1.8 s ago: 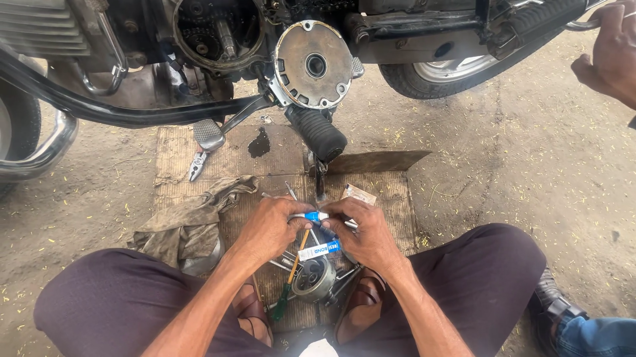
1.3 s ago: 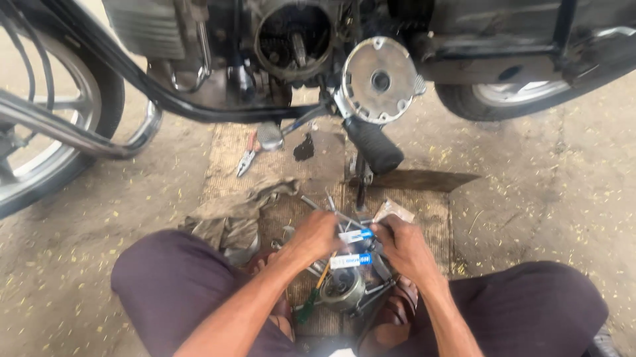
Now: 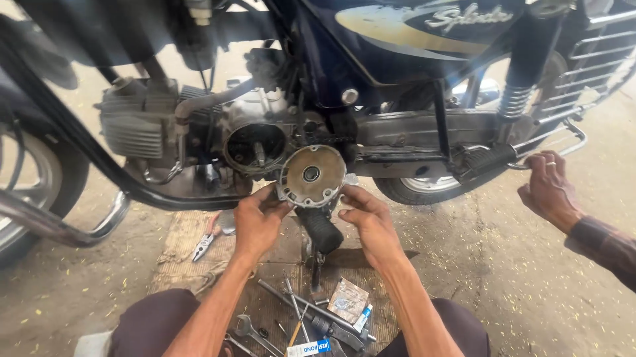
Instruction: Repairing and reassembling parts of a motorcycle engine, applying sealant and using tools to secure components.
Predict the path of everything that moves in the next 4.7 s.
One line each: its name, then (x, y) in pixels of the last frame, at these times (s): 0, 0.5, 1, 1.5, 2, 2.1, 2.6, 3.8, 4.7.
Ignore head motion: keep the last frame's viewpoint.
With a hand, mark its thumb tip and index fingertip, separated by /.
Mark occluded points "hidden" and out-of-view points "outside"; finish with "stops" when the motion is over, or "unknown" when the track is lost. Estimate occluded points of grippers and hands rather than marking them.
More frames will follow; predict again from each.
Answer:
round metal stator plate with coils: (312, 176) (299, 172) (313, 166) (326, 161) (318, 161) (307, 162) (264, 172) (264, 167) (309, 160)
left hand: (288, 207)/(280, 185) (288, 208)/(294, 201) (288, 223)/(289, 201) (254, 139)/(270, 155) (237, 163)/(244, 185) (216, 160)/(219, 168) (233, 155)/(243, 162) (236, 156)/(245, 153) (191, 157)/(205, 161)
right hand: (344, 217)/(340, 189) (292, 211)/(321, 155) (312, 199)/(318, 148) (336, 191)/(331, 155) (320, 193)/(318, 152) (304, 196)/(310, 150) (254, 204)/(264, 146) (267, 198)/(263, 145) (311, 192)/(312, 142)

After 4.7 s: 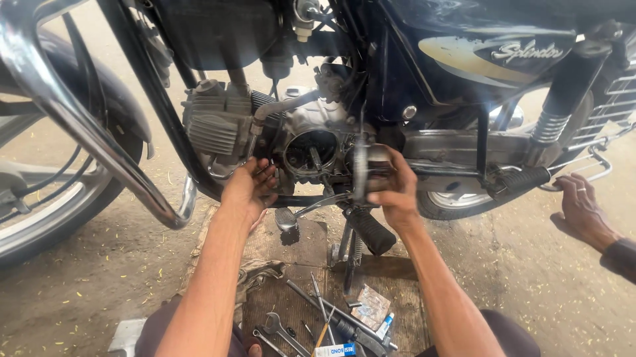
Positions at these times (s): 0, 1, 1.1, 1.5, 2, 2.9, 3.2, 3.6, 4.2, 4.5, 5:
round metal stator plate with coils: (366, 171) (322, 176) (321, 174) (320, 173) (319, 175) (317, 173) (317, 172) (316, 171) (313, 165) stops
left hand: (256, 159)/(267, 163) (299, 164)/(305, 169) (300, 162)/(305, 169) (298, 162)/(308, 163) (300, 163)/(307, 165) (300, 162)/(306, 164) (303, 161)/(310, 167) (301, 161)/(307, 165) (312, 161)/(318, 175) (315, 162)/(313, 178) (317, 160)/(314, 176)
right hand: (374, 200)/(375, 155) (329, 203)/(332, 153) (329, 203)/(332, 153) (327, 202)/(328, 153) (327, 203)/(326, 157) (323, 200)/(323, 156) (322, 198)/(325, 155) (320, 200)/(324, 155) (325, 195)/(321, 151) (342, 160)/(349, 141) (340, 138)/(344, 138)

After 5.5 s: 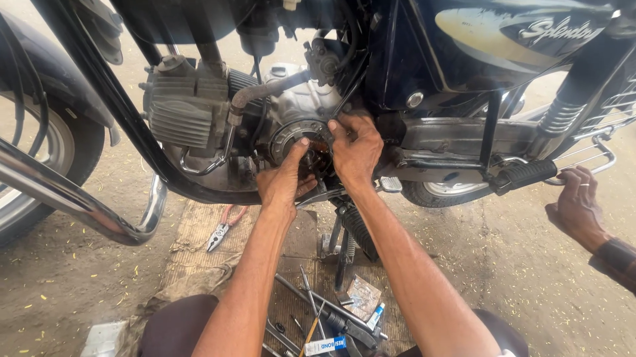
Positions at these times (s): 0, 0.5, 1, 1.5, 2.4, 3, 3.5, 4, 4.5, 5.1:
left hand: (304, 143)/(304, 159) (307, 142)/(305, 161) (304, 142)/(304, 159) (302, 139)/(297, 160) (307, 147)/(301, 163) (306, 148)/(300, 169) (306, 147)/(301, 164) (300, 144)/(292, 168) (290, 138)/(299, 162) (292, 140)/(297, 165)
right hand: (332, 123)/(340, 115) (331, 122)/(341, 119) (331, 125)/(341, 121) (344, 134)/(351, 130) (343, 136)/(342, 142) (342, 138)/(343, 138) (341, 136)/(345, 137) (334, 135)/(342, 144) (325, 170)/(332, 164) (330, 155)/(331, 153)

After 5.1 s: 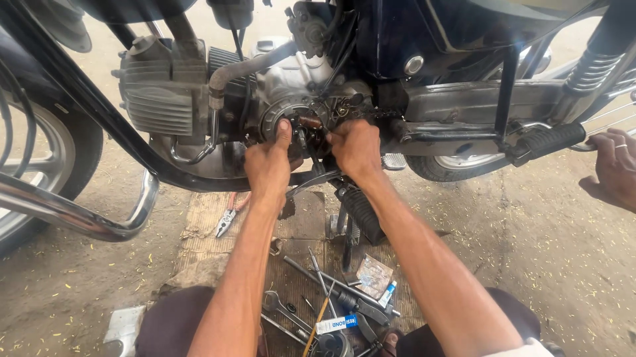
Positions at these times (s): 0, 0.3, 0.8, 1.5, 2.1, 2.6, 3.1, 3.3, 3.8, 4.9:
round metal stator plate with coils: (295, 126) (294, 126) (297, 149) stops
dirty brown rag: (197, 275) (197, 275) (225, 292) (271, 285) (205, 258) (224, 318) (205, 309) stops
green-handled screwdriver with yellow shaft: (317, 322) (317, 322) (317, 322) (317, 322) (316, 329) (309, 336) (349, 333) (289, 324) (283, 315) (307, 313)
left hand: (287, 126)/(295, 152) (284, 122)/(295, 146) (236, 286)/(222, 278) (243, 282)/(246, 284) (216, 272)/(173, 260) (250, 301)/(255, 281) (263, 283)/(271, 276) (257, 264)/(263, 264) (251, 261)/(258, 261) (280, 272)/(288, 268)
right hand: (330, 138)/(332, 136) (327, 144)/(331, 138) (433, 237)/(439, 234) (262, 305)/(266, 282) outside outside (366, 355)/(350, 313) outside/(320, 333) (312, 354)/(309, 327) (320, 321)/(308, 307)

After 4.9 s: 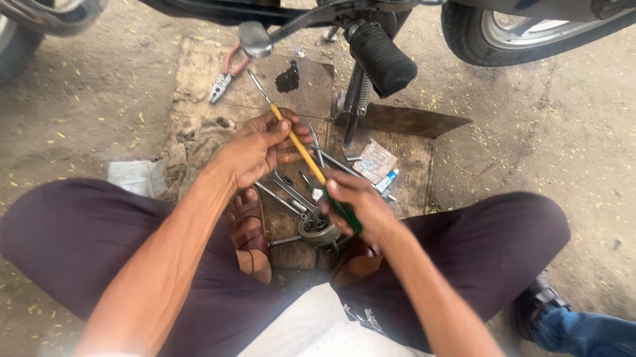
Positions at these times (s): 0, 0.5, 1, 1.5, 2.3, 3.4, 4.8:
blue and white sealant tube: (386, 181) (386, 181) (386, 181) (386, 181) (349, 170) (334, 162) (350, 154)
green-handled screwdriver with yellow shaft: (313, 167) (353, 179) (358, 186) (388, 204) stops
left hand: (287, 123)/(296, 121) (302, 211)/(310, 209) (313, 214)/(311, 219) (314, 222)/(317, 221) (333, 148)/(330, 141) (324, 141)/(319, 142) (328, 143)/(334, 145)
right hand: (327, 181)/(315, 170) (366, 199)/(366, 189) (361, 200)/(362, 192) (381, 178)/(391, 185) (348, 169)/(346, 181) (339, 161)/(334, 162) (353, 157)/(355, 146)

